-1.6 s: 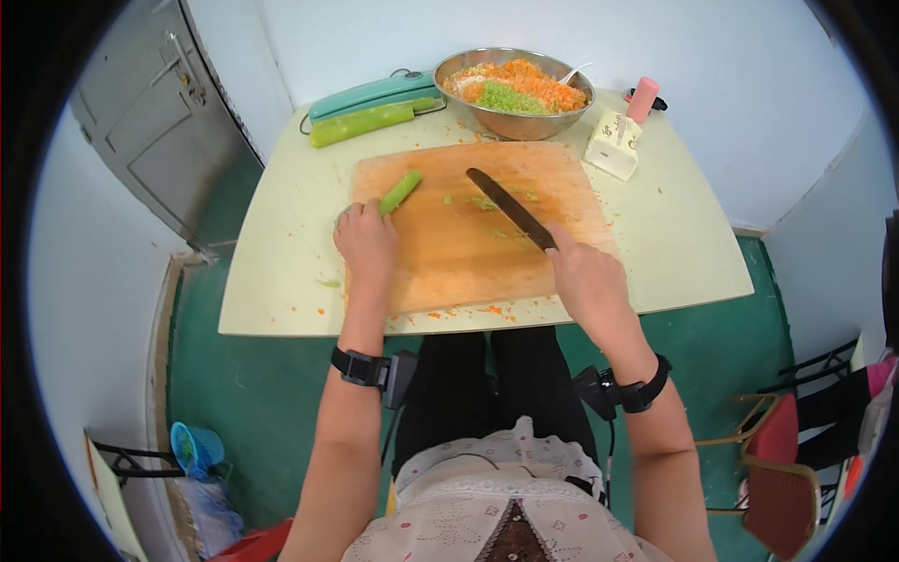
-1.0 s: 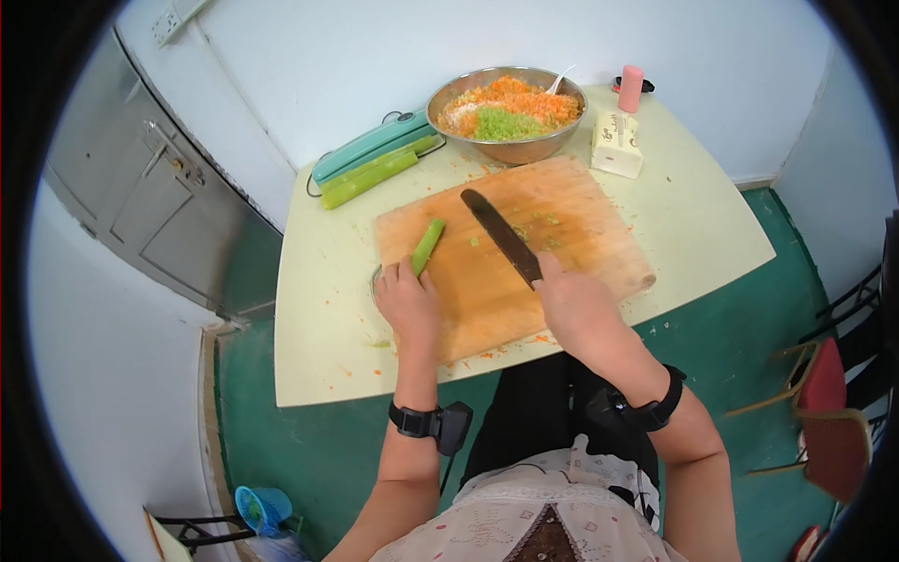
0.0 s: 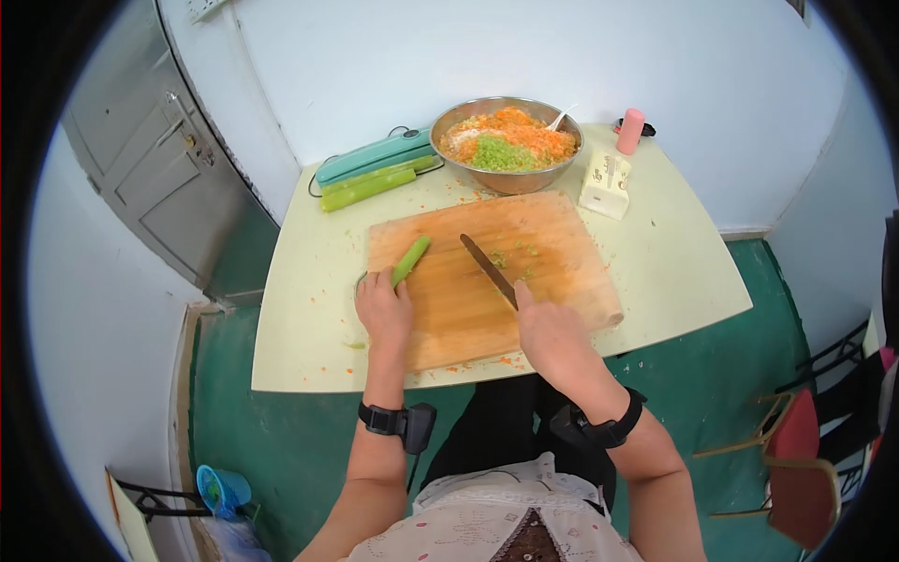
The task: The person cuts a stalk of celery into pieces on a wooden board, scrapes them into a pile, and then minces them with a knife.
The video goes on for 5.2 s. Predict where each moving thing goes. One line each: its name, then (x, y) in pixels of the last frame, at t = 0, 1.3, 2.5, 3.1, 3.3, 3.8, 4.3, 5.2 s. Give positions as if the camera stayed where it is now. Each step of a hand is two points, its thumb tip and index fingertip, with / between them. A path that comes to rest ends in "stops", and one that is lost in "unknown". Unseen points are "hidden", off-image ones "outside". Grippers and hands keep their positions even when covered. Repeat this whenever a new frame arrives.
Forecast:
right hand: (532, 320)/(528, 283) (523, 308)/(519, 286) (522, 307)/(517, 285) stops

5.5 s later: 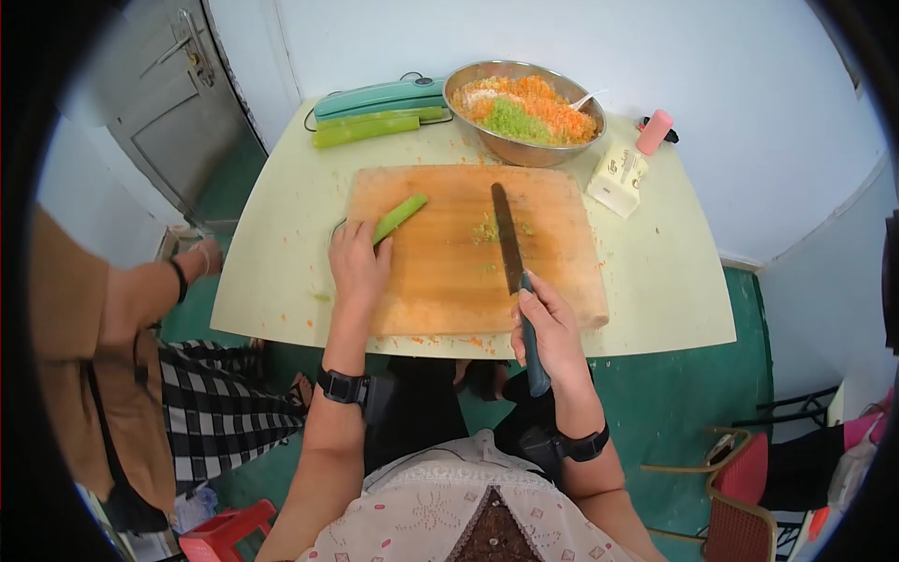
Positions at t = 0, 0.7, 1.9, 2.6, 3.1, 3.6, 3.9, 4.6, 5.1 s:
black kitchen knife: (513, 266) (521, 269) (510, 257) (529, 257) (533, 266) (522, 268) stops
short green celery stalk: (393, 219) (392, 220) (392, 219) (392, 220) (392, 220) (392, 221) (392, 220) (393, 223) (423, 265)
left hand: (384, 241)/(374, 219) (385, 240)/(374, 217) (384, 242)/(374, 218) (384, 242)/(374, 219) (384, 241)/(373, 219) (384, 240)/(373, 218) (385, 240)/(373, 217) (382, 240)/(375, 221) (400, 282)/(396, 260)
right hand: (523, 292)/(517, 269) (533, 293)/(527, 273) (524, 285)/(514, 268) (547, 283)/(540, 266) (545, 294)/(536, 273) (537, 293)/(528, 274) (533, 295)/(523, 276) (537, 293)/(523, 284) (540, 301)/(532, 302)

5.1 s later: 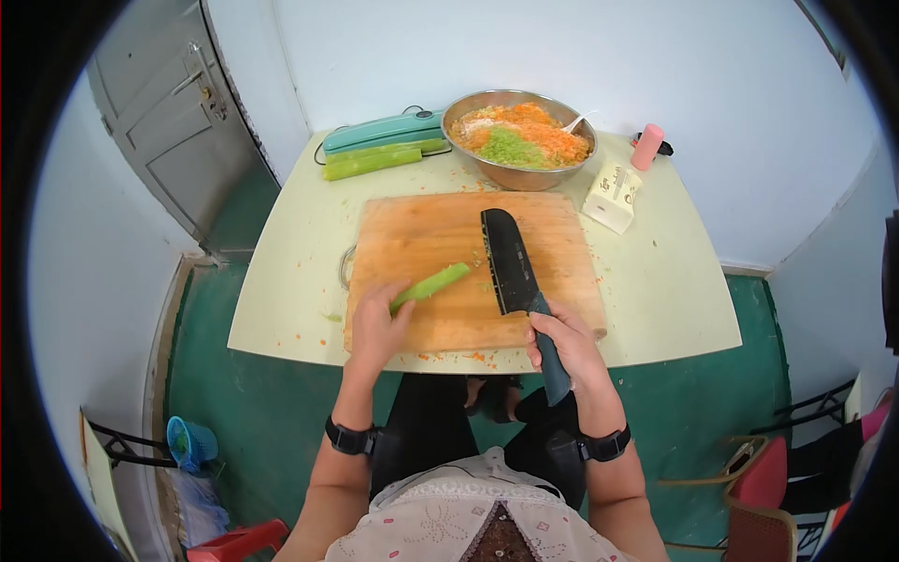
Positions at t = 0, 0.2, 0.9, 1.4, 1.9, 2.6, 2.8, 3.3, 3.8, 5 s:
black kitchen knife: (517, 284) (503, 287) (499, 287) (521, 275) (527, 256) (530, 253) (523, 258) (527, 259) (525, 262) (512, 288)
short green celery stalk: (427, 287) (398, 283) (410, 290) stops
left hand: (405, 302)/(402, 283) (387, 307)/(380, 288) stops
right hand: (534, 314)/(527, 315) (520, 312)/(513, 312) (538, 333)/(524, 303) (555, 314)/(556, 286) (558, 294)/(560, 266) (562, 282)/(560, 259) (558, 286)/(556, 261) (561, 287)/(558, 262) (558, 290)/(556, 266) (550, 308)/(548, 284)

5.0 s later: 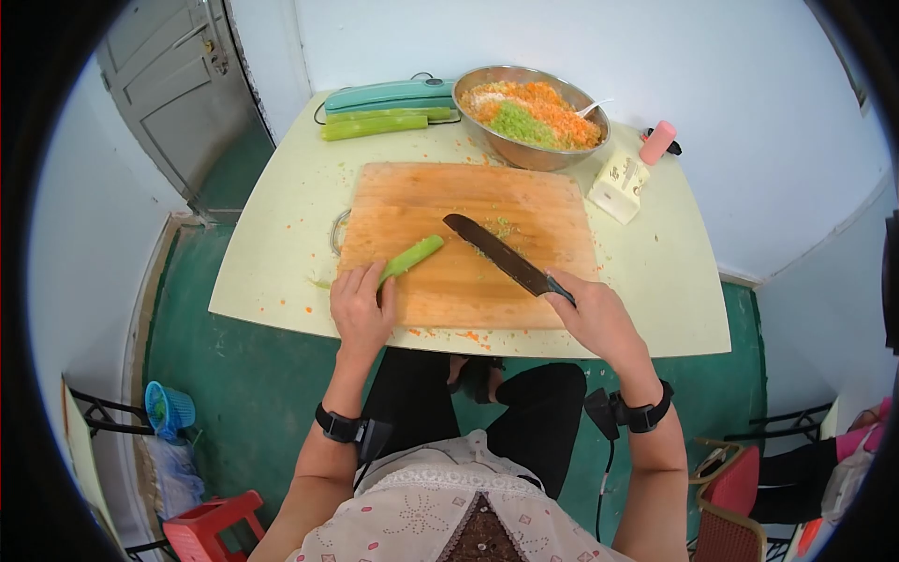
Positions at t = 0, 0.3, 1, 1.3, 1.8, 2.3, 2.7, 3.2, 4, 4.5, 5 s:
black kitchen knife: (515, 267) (525, 251) (521, 240) (523, 236) (530, 235) (539, 230) (536, 226) (527, 226) (525, 226) (518, 227) (515, 253)
right hand: (554, 292)/(553, 267) (564, 281)/(565, 259) (553, 272)/(557, 253) (554, 267)/(559, 245) (561, 263)/(564, 244) (567, 259)/(572, 241) (564, 254)/(569, 237) (557, 256)/(561, 237) (554, 255)/(559, 236) (547, 257)/(550, 234) (558, 274)/(555, 257)

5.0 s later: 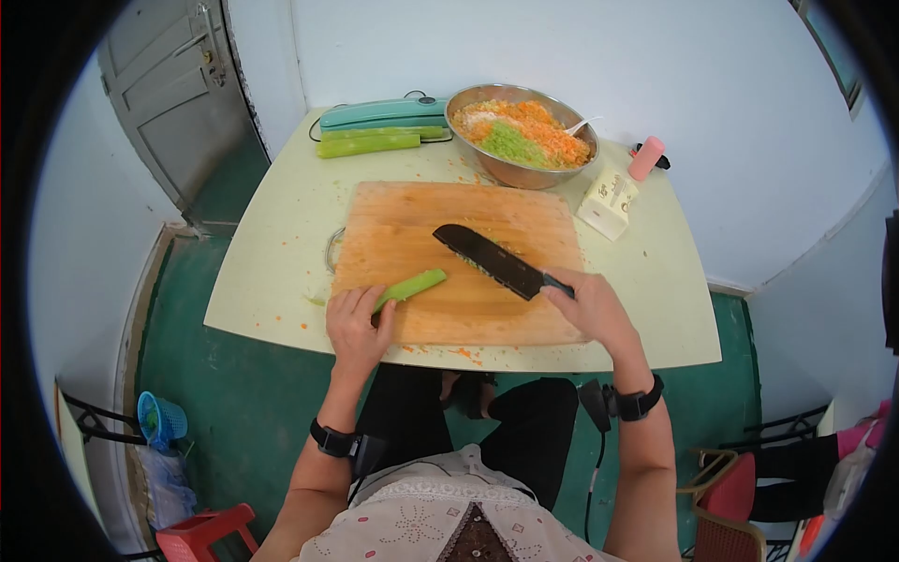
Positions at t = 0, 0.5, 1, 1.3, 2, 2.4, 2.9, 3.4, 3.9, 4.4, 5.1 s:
black kitchen knife: (506, 271) (518, 251) (523, 247) (526, 249) (516, 245) (516, 246) (490, 253) (528, 261) (494, 275) (504, 279) (499, 290)
short green celery stalk: (406, 288) (405, 289) (404, 290) (407, 290) (437, 289) stops
left hand: (388, 303)/(381, 288) (389, 302)/(381, 287) (388, 303)/(381, 289) (395, 304)/(383, 288) (427, 306)/(415, 282) (423, 304)/(414, 288) (422, 304)/(414, 287) (422, 305)/(414, 288) (423, 304)/(421, 285) stops
right hand: (547, 291)/(544, 274) (552, 275)/(553, 258) (550, 274)/(553, 258) (554, 275)/(557, 258) (545, 277)/(548, 259) (545, 274)/(551, 265) (523, 279)/(525, 256) (554, 296)/(553, 288) (523, 311)/(527, 287) (536, 323)/(539, 295) (534, 346)/(538, 315)

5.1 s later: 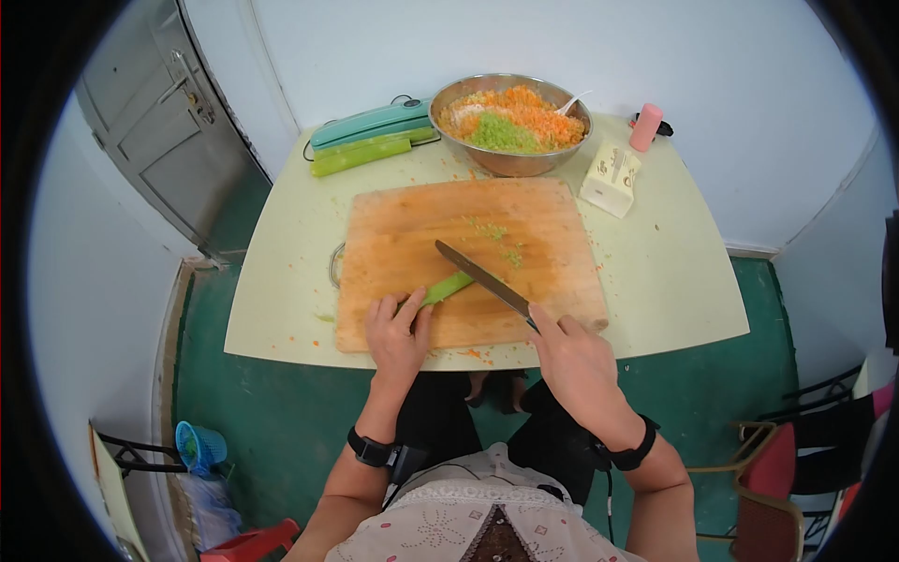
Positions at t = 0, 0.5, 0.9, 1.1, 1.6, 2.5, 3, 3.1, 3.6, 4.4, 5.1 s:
black kitchen knife: (496, 287) (497, 250) (495, 259) (501, 270) (527, 306) (485, 291) (506, 297) (493, 294) (492, 295) (498, 289) (489, 279)
right hand: (539, 341)/(540, 308) (528, 270)/(524, 265) (516, 276)/(510, 285) (526, 289)/(519, 297) (561, 329)/(556, 338) (515, 351)/(510, 316) (541, 361)/(542, 322) (532, 354)/(531, 314) (530, 351)/(531, 313) (537, 340)/(538, 303) (522, 320)/(521, 291)

